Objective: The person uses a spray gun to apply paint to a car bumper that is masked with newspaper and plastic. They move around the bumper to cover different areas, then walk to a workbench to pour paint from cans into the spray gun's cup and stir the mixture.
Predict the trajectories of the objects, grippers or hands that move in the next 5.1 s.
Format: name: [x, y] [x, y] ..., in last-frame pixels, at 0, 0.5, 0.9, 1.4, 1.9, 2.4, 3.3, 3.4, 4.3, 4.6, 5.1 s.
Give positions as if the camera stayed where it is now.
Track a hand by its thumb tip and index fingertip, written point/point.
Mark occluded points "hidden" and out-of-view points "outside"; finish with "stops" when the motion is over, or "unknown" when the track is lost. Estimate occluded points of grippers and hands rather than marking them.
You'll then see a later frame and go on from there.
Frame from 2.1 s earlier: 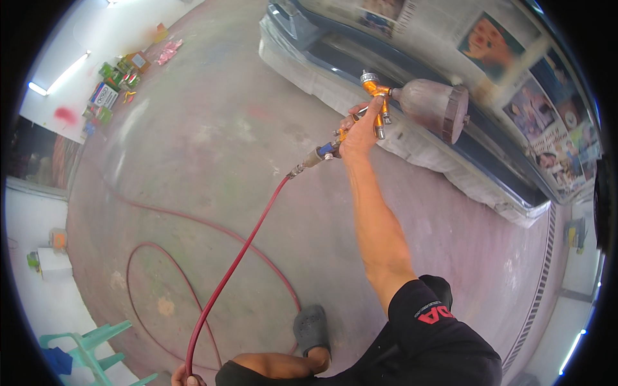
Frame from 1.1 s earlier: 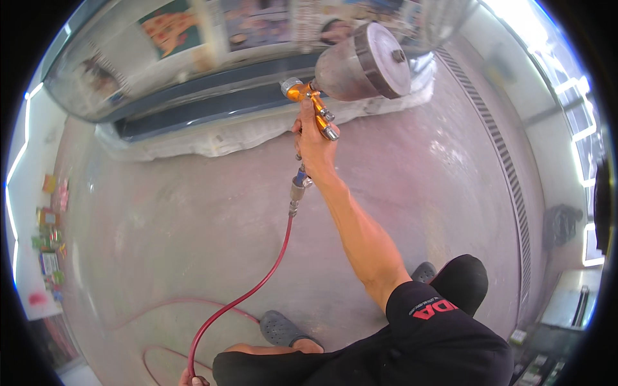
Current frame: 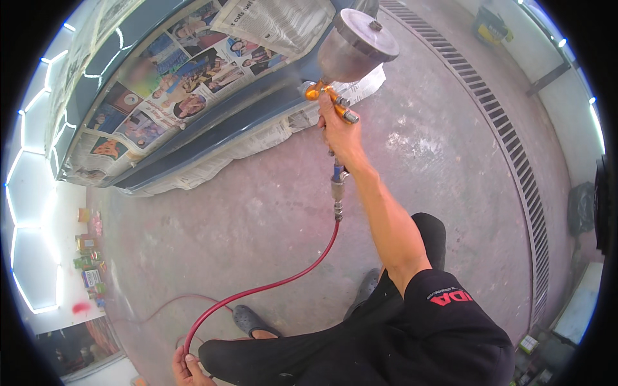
orange spray gun with paint cup: [323, 90] [386, 51] [368, 86] [422, 72] [452, 36] outside outside outside outside outside outside
red air hose: [261, 289] [264, 256] [273, 279] [303, 251] [390, 232] [420, 211] [480, 246] [489, 237] [521, 103] [525, 123] [528, 196]
left hand: [188, 355]/[182, 347] [197, 347]/[190, 338] [197, 354]/[189, 344] [208, 329]/[196, 320] [321, 280]/[314, 264] [341, 252]/[339, 251] [431, 384]/[421, 378] outside/[437, 384] unknown
right hand: [323, 94]/[317, 106] [376, 56]/[368, 72] [372, 92]/[356, 104] [427, 72]/[409, 81] [455, 38]/[443, 48] unknown

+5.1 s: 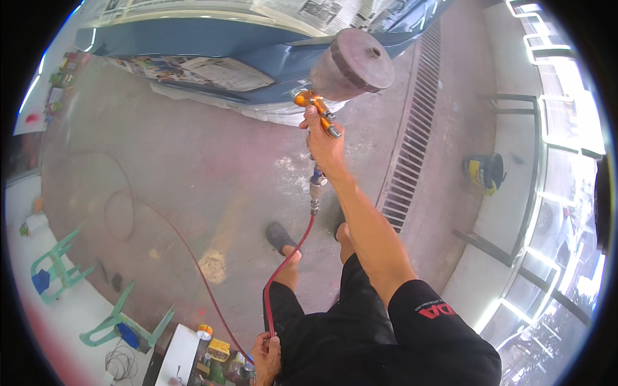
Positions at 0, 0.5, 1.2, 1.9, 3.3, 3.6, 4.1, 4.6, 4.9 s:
orange spray gun with paint cup: [316, 98] [407, 98] [395, 103] [313, 103] [298, 121] [322, 116] [353, 105] [253, 124] [257, 123]
red air hose: [280, 267] [293, 214] [278, 174] [273, 198] [298, 221] [327, 225] [358, 176] [234, 235] [228, 230]
left hand: [275, 337]/[275, 335] [255, 267]/[253, 265] [236, 211]/[233, 212] [225, 214]/[224, 216] [291, 176]/[266, 150] [337, 133]/[328, 120] [359, 113]/[356, 109] [260, 126]/[267, 124] [263, 123]/[270, 122]
right hand: [315, 105]/[308, 120] [398, 104]/[388, 108] [391, 107]/[378, 105] [310, 113]/[302, 113] [289, 137]/[289, 129] [304, 155]/[329, 131] [318, 225]/[325, 209] [318, 229]/[322, 214] [318, 228]/[321, 214]

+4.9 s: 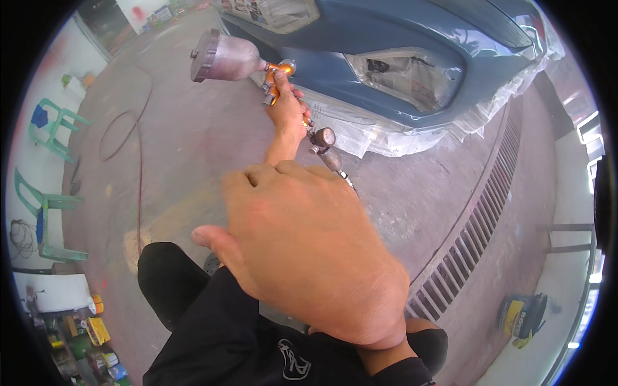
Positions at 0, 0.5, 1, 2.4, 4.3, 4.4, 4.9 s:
orange spray gun with paint cup: [273, 69] [386, 67] [266, 67] [321, 82] [356, 95] [360, 95] [409, 115]
red air hose: [141, 179] [148, 177] [325, 247] [338, 261] [345, 276] [347, 276] [366, 293]
left hand: [279, 70]/[291, 85] [388, 72]/[390, 94] [271, 68]/[282, 82] [320, 83]/[334, 96] [366, 97]/[367, 113] [371, 100]/[372, 115] [417, 119]/[418, 135]
right hand: [217, 233]/[252, 211] [244, 223]/[284, 212] outside/[315, 323] [338, 355]/[324, 279] outside/[464, 357] outside/[463, 359] outside/[458, 369]

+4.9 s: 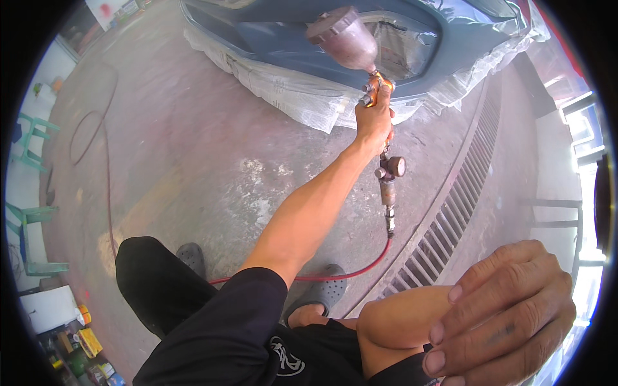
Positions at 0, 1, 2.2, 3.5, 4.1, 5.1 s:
orange spray gun with paint cup: [378, 81] [263, 80] [317, 81] [399, 51] [442, 92] [445, 121]
red air hose: [343, 276] [326, 264] [330, 264] [242, 260] [290, 251] [344, 232]
left hand: [386, 85]/[388, 103] [269, 79]/[278, 93] [327, 83]/[332, 100] [350, 197]/[337, 135] [243, 279]/[242, 271] [257, 257]/[258, 248]
right hand: outside/[453, 384] outside/[444, 361] [462, 344]/[456, 318] [366, 61]/[379, 72] [442, 88]/[422, 100] [445, 122]/[430, 132]

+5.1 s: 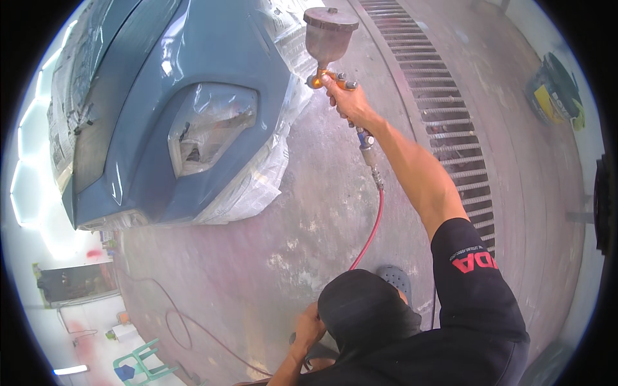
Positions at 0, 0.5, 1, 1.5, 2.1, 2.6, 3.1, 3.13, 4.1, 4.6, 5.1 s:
orange spray gun with paint cup: [323, 76] [310, 111] [319, 55] [304, 104] [313, 50] [301, 49] [290, 53] [286, 59] [266, 43] outside [241, 68]
red air hose: [373, 234] [382, 244] [373, 224] [396, 239] [377, 224] [388, 217] [367, 249] [370, 250] [371, 248] [351, 237] [336, 335]
left hand: [329, 313]/[326, 305] [328, 322]/[328, 312] [332, 326]/[325, 313] [333, 327]/[331, 318] [330, 320]/[328, 310] [335, 318]/[334, 307] [329, 319]/[326, 313] [330, 319]/[327, 313] [329, 316]/[325, 310] [298, 304]/[295, 298] outside
right hand: [323, 78]/[329, 98] [315, 116]/[324, 137] [317, 57]/[324, 76] [311, 106]/[319, 130] [313, 54]/[321, 73] [304, 51]/[319, 72] [291, 57]/[306, 77] [288, 63]/[306, 84] [270, 49]/[291, 69] [289, 3]/[307, 23] [232, 75]/[255, 103]

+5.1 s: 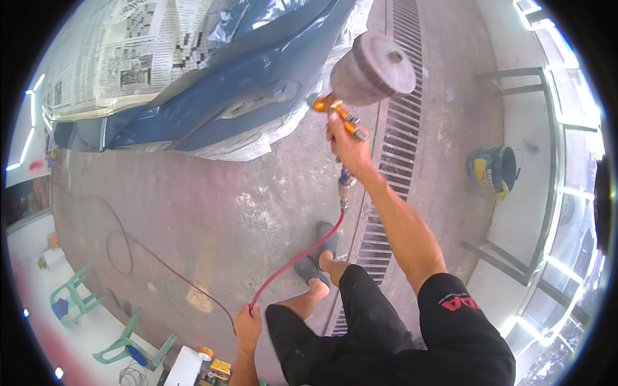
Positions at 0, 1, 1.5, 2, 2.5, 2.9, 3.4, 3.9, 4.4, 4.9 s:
orange spray gun with paint cup: [334, 103] [393, 76] [429, 50] [382, 63] [398, 65] [380, 65] [394, 18] [389, 22] outside outside
red air hose: [295, 260] [440, 173] [446, 131] [437, 101] [427, 171] [433, 191] [434, 179] [441, 182] [438, 168] [451, 178]
left hand: [256, 306]/[252, 311] [442, 213]/[437, 223] [455, 174]/[449, 185] [450, 137]/[445, 147] [441, 221]/[438, 231] [449, 247]/[446, 257] [455, 234]/[454, 244] [455, 244]/[453, 253] [454, 235]/[452, 244] [457, 248]/[454, 257]
right hand: [333, 111]/[328, 123] [393, 82]/[389, 73] [407, 50]/[404, 41] [391, 67]/[386, 57] [396, 79]/[391, 70] [385, 77]/[388, 82] [396, 29]/[397, 42] [395, 34]/[396, 45] outside/[414, 13] [407, 5]/[410, 24]

